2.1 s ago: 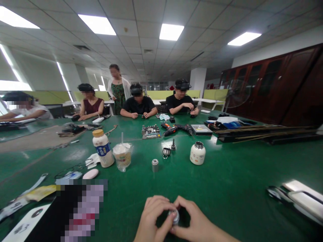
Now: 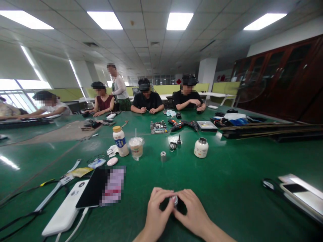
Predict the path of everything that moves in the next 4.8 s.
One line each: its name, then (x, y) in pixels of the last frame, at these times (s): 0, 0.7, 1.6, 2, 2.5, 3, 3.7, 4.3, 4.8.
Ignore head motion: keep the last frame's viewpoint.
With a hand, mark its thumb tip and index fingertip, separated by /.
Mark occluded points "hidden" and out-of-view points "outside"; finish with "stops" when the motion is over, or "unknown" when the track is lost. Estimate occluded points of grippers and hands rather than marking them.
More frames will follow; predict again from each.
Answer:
left hand: (173, 198)/(177, 196) (167, 190)/(166, 189) (172, 198)/(174, 194) (172, 199)/(175, 193) (173, 199)/(178, 193) (161, 187)/(165, 183) (169, 196)/(174, 190) stops
right hand: (174, 207)/(171, 201) (172, 208)/(170, 200) (173, 207)/(170, 201) (174, 207)/(170, 200) (174, 207)/(170, 200) (171, 207)/(170, 192) (173, 206)/(169, 195) stops

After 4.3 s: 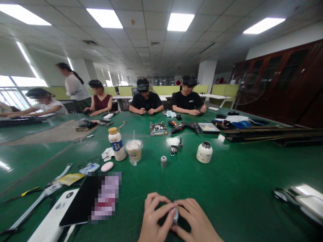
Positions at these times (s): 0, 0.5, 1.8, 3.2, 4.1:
left hand: (172, 211)/(178, 205) (171, 213)/(179, 204) (171, 212)/(174, 210) (178, 222)/(176, 215) (181, 224)/(179, 208)
right hand: (174, 226)/(170, 211) (174, 227)/(170, 210) (176, 228)/(170, 210) (180, 226)/(169, 216) (182, 206)/(179, 189)

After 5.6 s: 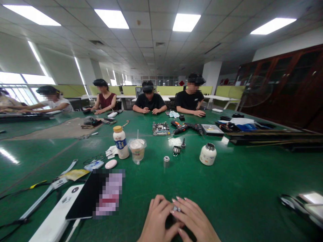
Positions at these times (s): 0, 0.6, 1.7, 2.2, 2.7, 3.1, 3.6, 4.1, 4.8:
right hand: (182, 226)/(172, 213) (183, 225)/(172, 213) (182, 208)/(178, 204) (178, 213)/(174, 211) (182, 213)/(173, 218) (182, 215)/(170, 219) (180, 217)/(169, 217) (176, 216)/(171, 218) (181, 211)/(179, 215)

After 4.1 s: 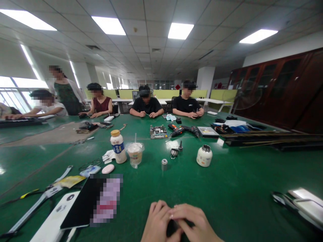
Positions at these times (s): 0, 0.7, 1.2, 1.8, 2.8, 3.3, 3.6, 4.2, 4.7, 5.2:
small silver cylindrical motor: hidden (177, 218) (172, 212) (172, 217) (174, 218) (175, 219) (172, 217) stops
left hand: (175, 226)/(179, 217) (176, 226)/(179, 216) (169, 218)/(173, 206) (163, 201)/(164, 195) (169, 210)/(172, 211) (168, 213)/(175, 211) (172, 220)/(171, 205) (176, 225)/(176, 211) (177, 224)/(176, 209) (173, 221)/(176, 210)
right hand: (175, 218)/(169, 220) (179, 213)/(177, 216) (174, 218)/(171, 205) (174, 228)/(170, 214) (175, 228)/(170, 215) (176, 227)/(169, 213) (183, 218)/(174, 200) (182, 197)/(181, 198) (177, 208)/(174, 209) (174, 212)/(171, 212)

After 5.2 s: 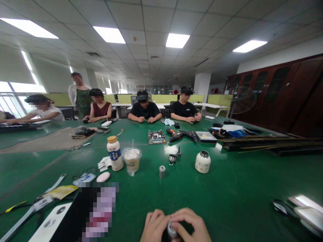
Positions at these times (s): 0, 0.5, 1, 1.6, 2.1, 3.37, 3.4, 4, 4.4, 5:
left hand: (172, 234)/(174, 222) (171, 237)/(172, 214) (164, 214)/(165, 209) (168, 224)/(172, 220) (168, 224)/(173, 221) outside/(175, 224) outside/(175, 224) outside/(177, 219) outside/(177, 225) (173, 229)/(177, 223)
right hand: (173, 225)/(169, 225) (173, 238)/(170, 212) outside/(168, 225) outside/(168, 225) outside/(168, 225) (182, 206)/(179, 207) (183, 204)/(179, 205) (177, 214)/(174, 214) (174, 226)/(169, 225) outside/(171, 218)

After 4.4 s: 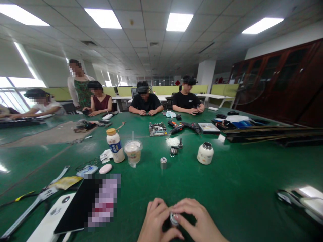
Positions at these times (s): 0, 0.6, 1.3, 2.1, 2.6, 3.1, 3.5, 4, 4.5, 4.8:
left hand: (183, 231)/(179, 214) (174, 218)/(179, 213) (165, 204)/(165, 196) (168, 207)/(170, 201) unknown
right hand: (175, 216)/(170, 214) (179, 232)/(172, 208) (178, 234)/(173, 214) (171, 241)/(172, 215) (172, 226)/(173, 219) (180, 219)/(172, 199) (181, 212)/(177, 206) (185, 195)/(185, 194) (179, 208)/(180, 210) (177, 219)/(176, 222)

